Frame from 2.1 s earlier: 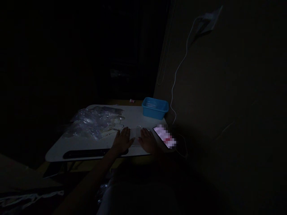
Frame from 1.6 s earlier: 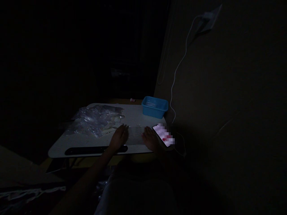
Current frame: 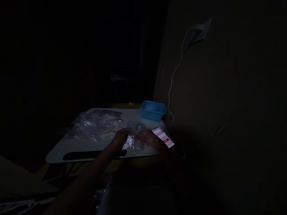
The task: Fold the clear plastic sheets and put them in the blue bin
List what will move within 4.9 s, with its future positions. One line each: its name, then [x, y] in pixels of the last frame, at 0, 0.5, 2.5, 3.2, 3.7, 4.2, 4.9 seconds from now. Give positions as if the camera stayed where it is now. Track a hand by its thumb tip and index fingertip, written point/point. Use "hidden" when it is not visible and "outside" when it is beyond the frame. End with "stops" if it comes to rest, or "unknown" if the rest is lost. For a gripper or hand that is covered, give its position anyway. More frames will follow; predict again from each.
clear plastic sheet: [135, 137] [135, 140] [138, 142] [138, 143] [139, 144] [140, 144] [136, 142]
left hand: [131, 130]/[132, 131] [130, 134]/[132, 134] [131, 138]/[130, 140] [130, 138]/[131, 138] [129, 138]/[131, 138] [131, 139]/[134, 139] [133, 138]/[135, 140]
right hand: [147, 128]/[140, 134] [145, 133]/[143, 128] [142, 137]/[143, 139] [145, 137]/[145, 138] [146, 136]/[146, 135] [152, 138]/[150, 134] [131, 151]/[136, 146]

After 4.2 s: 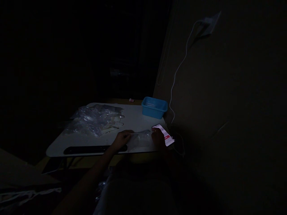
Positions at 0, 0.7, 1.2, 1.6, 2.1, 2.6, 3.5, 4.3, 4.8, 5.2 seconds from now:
left hand: [132, 135]/[134, 135] [133, 134]/[135, 136] [130, 139]/[132, 133] [128, 139]/[133, 136] [127, 137]/[129, 137] [127, 137]/[131, 135] [124, 136]/[126, 139] [132, 146]/[132, 133] [132, 148]/[134, 137] [131, 147]/[134, 142]
right hand: [152, 134]/[150, 130] [131, 146]/[136, 142] [145, 138]/[143, 139] [150, 142]/[147, 142] [147, 139]/[145, 130] [146, 134]/[144, 134] [151, 135]/[147, 132] [148, 146]/[145, 145] [150, 144]/[147, 142] [147, 145]/[144, 142]

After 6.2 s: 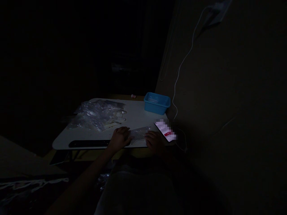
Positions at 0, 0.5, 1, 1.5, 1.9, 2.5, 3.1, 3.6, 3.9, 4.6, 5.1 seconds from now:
clear plastic sheet: [139, 134] [139, 134] [137, 134] [139, 134] [136, 134] [139, 134] [139, 134] [138, 136] [137, 130] [137, 129] [135, 130]
left hand: [132, 137]/[132, 132] [132, 138]/[131, 130] [131, 139]/[131, 130] [133, 139]/[131, 130] [133, 138]/[131, 130] [133, 138]/[132, 130] [133, 139]/[132, 129] [132, 131]/[132, 133] [132, 125]/[127, 130] [130, 122]/[131, 126] [134, 126]/[133, 128]
right hand: [147, 140]/[143, 138] [146, 139]/[142, 135] [132, 138]/[132, 131] [147, 130]/[147, 124] [136, 136]/[135, 128] [147, 131]/[147, 125] [140, 132]/[137, 126] [138, 133]/[139, 132] [142, 127]/[143, 129] [143, 124]/[143, 125] [141, 121]/[138, 125]

